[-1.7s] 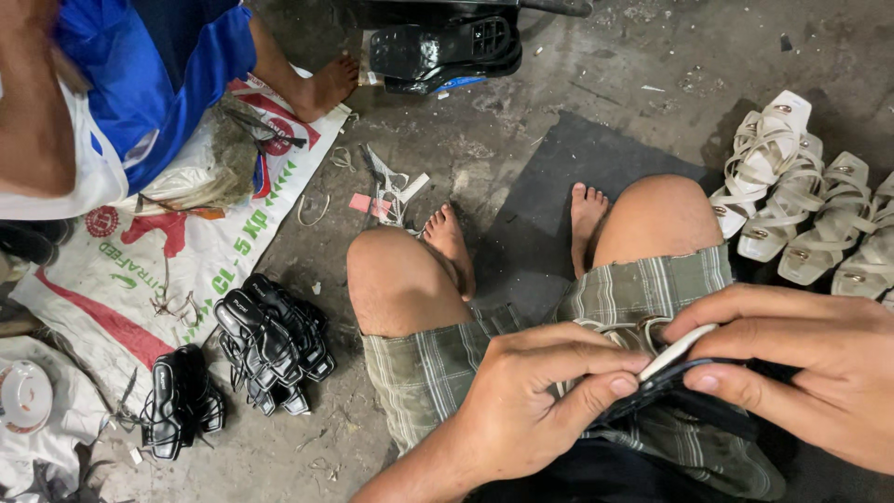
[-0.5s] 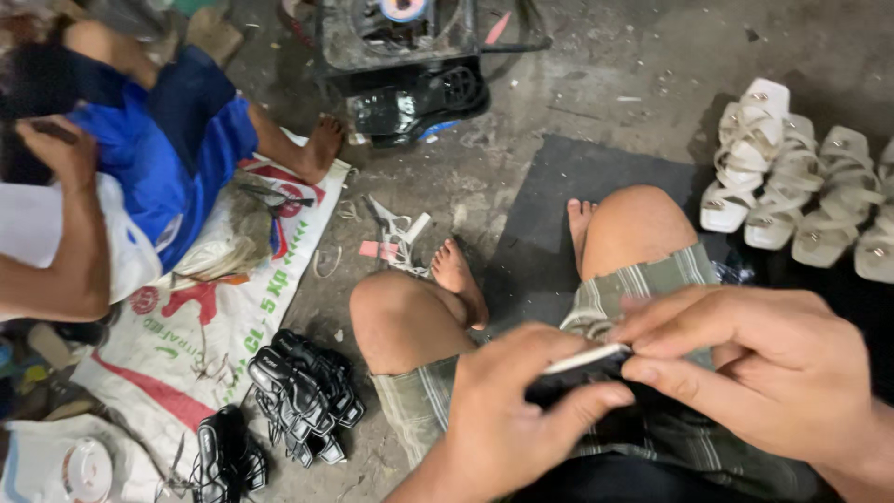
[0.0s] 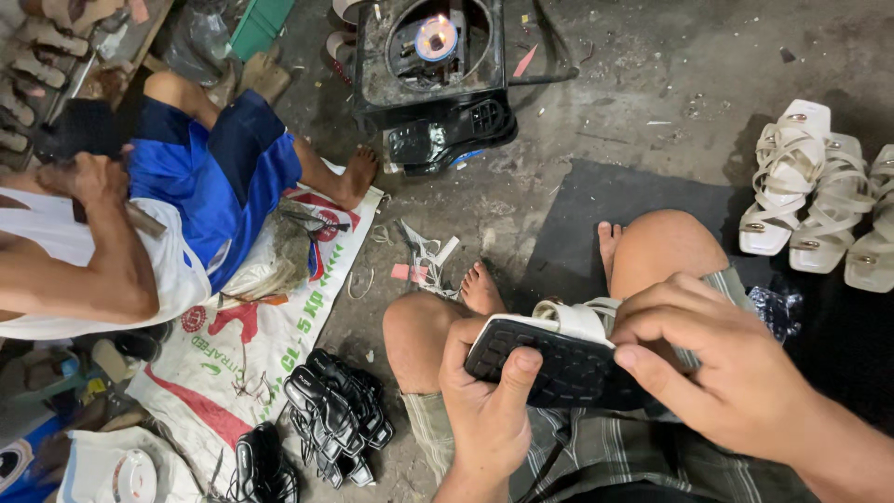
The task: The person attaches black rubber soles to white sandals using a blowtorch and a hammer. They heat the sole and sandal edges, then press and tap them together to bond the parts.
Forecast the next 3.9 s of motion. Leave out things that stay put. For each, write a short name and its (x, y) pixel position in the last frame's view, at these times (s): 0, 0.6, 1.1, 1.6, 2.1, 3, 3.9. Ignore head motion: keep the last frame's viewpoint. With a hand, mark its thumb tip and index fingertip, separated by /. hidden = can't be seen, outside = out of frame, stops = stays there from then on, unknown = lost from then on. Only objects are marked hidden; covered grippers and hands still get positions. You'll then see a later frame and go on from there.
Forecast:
white strappy sandal with black sole: (559, 356) (570, 343) (575, 333) (612, 321) (633, 308) (667, 311) (638, 270)
left hand: (530, 351)/(511, 339) (471, 326)/(457, 306) (640, 337)/(626, 329) (640, 328)/(614, 316) (680, 321)/(661, 286) (630, 411)/(604, 352) (611, 361)/(572, 324)
right hand: (623, 355)/(625, 343) (664, 359)/(653, 311) (653, 344)/(649, 309) (673, 333)/(656, 303) (703, 316)/(686, 286) (665, 439)/(632, 371) (609, 351)/(604, 328)

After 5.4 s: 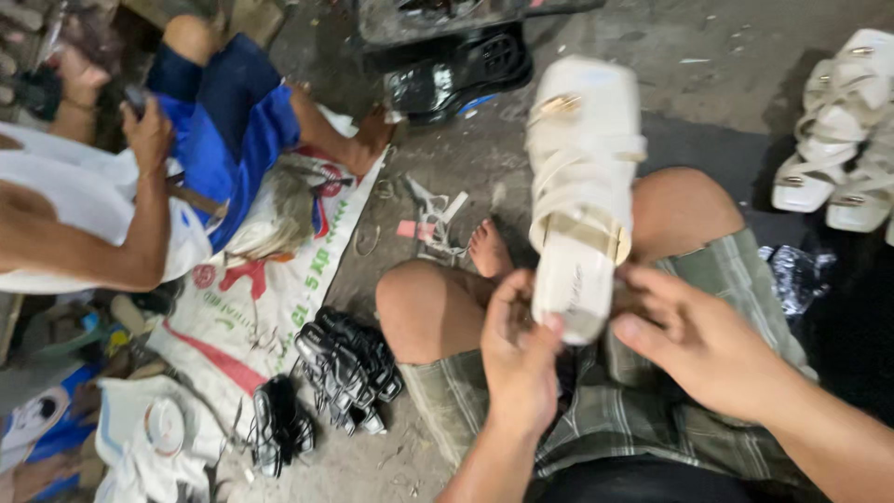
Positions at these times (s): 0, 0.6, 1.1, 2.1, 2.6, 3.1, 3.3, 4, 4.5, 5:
white strappy sandal with black sole: (583, 196) (561, 326) (588, 373) (534, 402) (551, 388) (550, 374) (549, 378) (549, 385) (559, 421) (558, 417)
black-handled hammer: hidden hidden hidden (689, 402) (738, 488) (695, 499) (699, 468) (692, 440) (704, 411) (729, 395)
left hand: (547, 314)/(527, 275) (530, 298)/(546, 283) (505, 373)/(530, 320) (538, 383)/(483, 287) (563, 464)/(535, 310) (575, 460)/(534, 304) (561, 459)/(532, 308) (565, 440)/(539, 316) (565, 410)/(528, 303) (574, 415)/(522, 301)
right hand: (626, 329)/(607, 290) (604, 353)/(596, 339) (639, 391)/(631, 371) (715, 453)/(658, 397) (660, 474)/(640, 442) (614, 467)/(607, 447) (620, 466)/(609, 444) (619, 452)/(603, 431) (621, 426)/(606, 411) (642, 432)/(621, 415)

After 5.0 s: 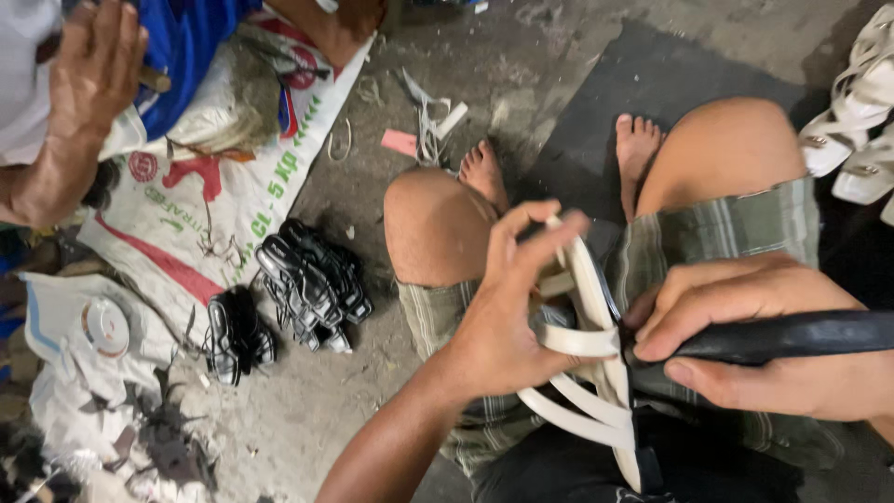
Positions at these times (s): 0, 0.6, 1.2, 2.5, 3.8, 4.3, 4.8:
white strappy sandal with black sole: (598, 352) (611, 320) (645, 296) (618, 333) (598, 369) (626, 357) (617, 322)
black-handled hammer: (761, 340) (771, 350) (820, 338) (774, 385) (748, 414) (751, 366) (760, 449)
left hand: (606, 352)/(575, 222) (627, 350)/(596, 242) (657, 324)/(642, 234) (632, 384)/(647, 277) (631, 416)/(657, 374) (674, 424)/(645, 280) (632, 359)/(563, 244)
right hand: (678, 371)/(656, 354) (686, 363)/(672, 342) (715, 346)/(696, 322) (691, 389)/(676, 370) (693, 432)/(676, 411) (687, 395)/(663, 370) (663, 414)/(685, 366)

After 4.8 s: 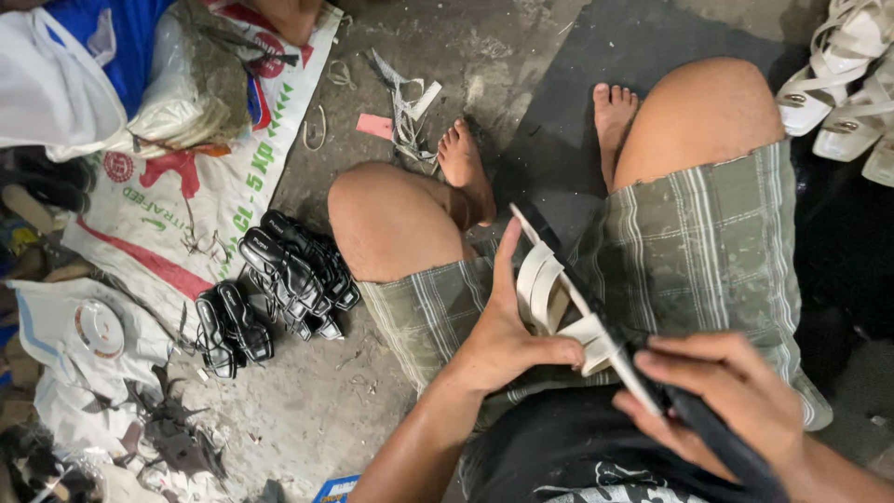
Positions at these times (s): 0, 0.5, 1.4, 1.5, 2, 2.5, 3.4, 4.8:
white strappy sandal with black sole: hidden (520, 208) (578, 233) (581, 235) (577, 257) (588, 266) (439, 276) (469, 294)
black-handled hammer: (719, 436) (715, 385) (722, 391) (724, 385) (722, 392) (720, 374) (592, 316) (597, 287)
left hand: (587, 349)/(521, 224) (584, 387)/(562, 248) (603, 408)/(586, 268) (596, 408)/(584, 272) (599, 411)/(590, 311) (554, 330)/(509, 197) (485, 345)/(455, 226) (491, 325)/(477, 230)
right hand: (624, 401)/(646, 351) (662, 413)/(648, 395) (657, 422)/(648, 405) (661, 426)/(651, 409) (668, 442)/(649, 422) (659, 421)/(642, 405) (546, 360)/(534, 347) (546, 341)/(528, 327)

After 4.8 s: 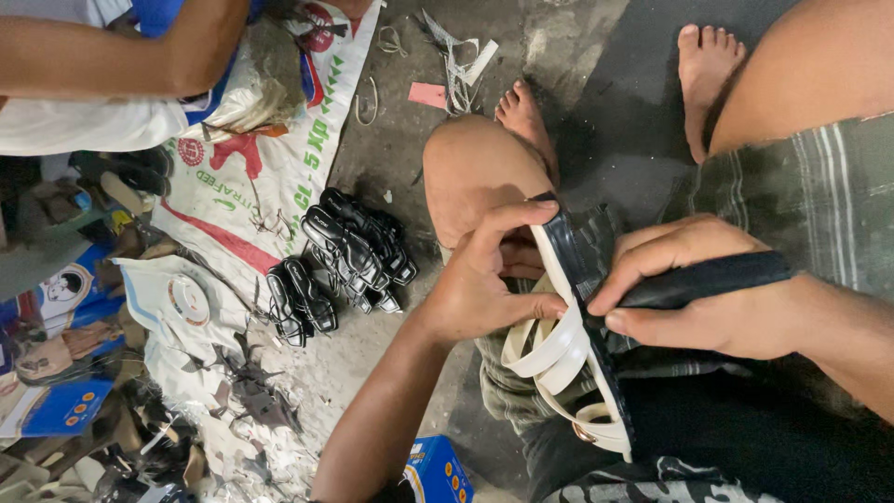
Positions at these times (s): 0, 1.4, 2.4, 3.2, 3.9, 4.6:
white strappy sandal with black sole: (573, 335) hidden hidden outside outside outside
black-handled hammer: (691, 282) hidden (848, 302) (848, 302) (848, 302) hidden
left hand: (558, 315)/(543, 212) (876, 318)/outside (721, 224)/(714, 180) (818, 124)/(835, 67) (823, 115)/(821, 77) (840, 124)/(814, 93)
right hand: (621, 334)/(600, 317) outside/(886, 219) (847, 236)/(833, 225) (821, 142)/(801, 149) (735, 207)/(738, 214) (792, 33)/outside

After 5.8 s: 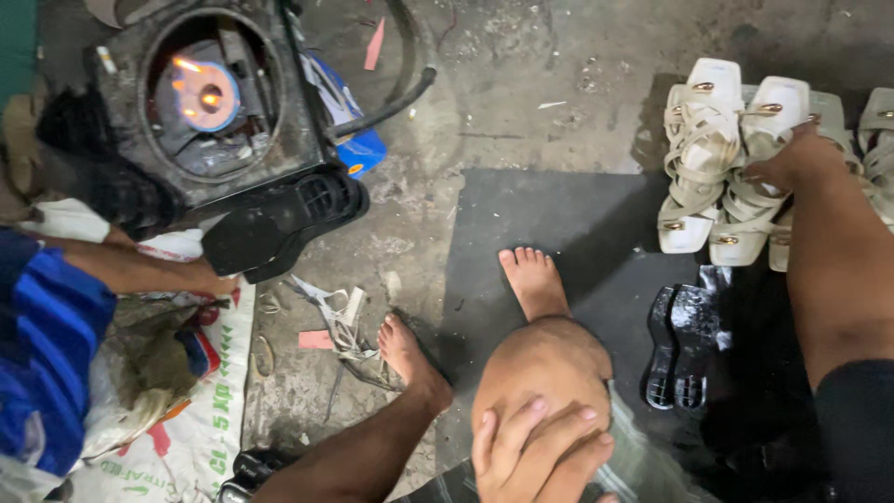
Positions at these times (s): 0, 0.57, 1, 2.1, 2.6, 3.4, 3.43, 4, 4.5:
loose black rubber sole: (282, 221) (270, 230) (318, 212) (251, 143) (271, 90) (273, 166) (273, 169) (260, 181) (224, 116)
left hand: (620, 481)/(600, 440) (319, 237)/(294, 212) (320, 259)/(291, 227) (181, 210)/(106, 192) (228, 197)/(172, 172) (253, 229)/(225, 213) (253, 229)/(227, 213) (262, 227)/(229, 205) (256, 196)/(170, 182)
right hand: (747, 164)/(813, 112) (353, 200)/(349, 184) (348, 209)/(331, 185) (307, 168)/(273, 96) (298, 127)/(301, 64) (273, 163)/(240, 121) (265, 166)/(235, 129) (220, 163)/(207, 157) (262, 124)/(268, 119)

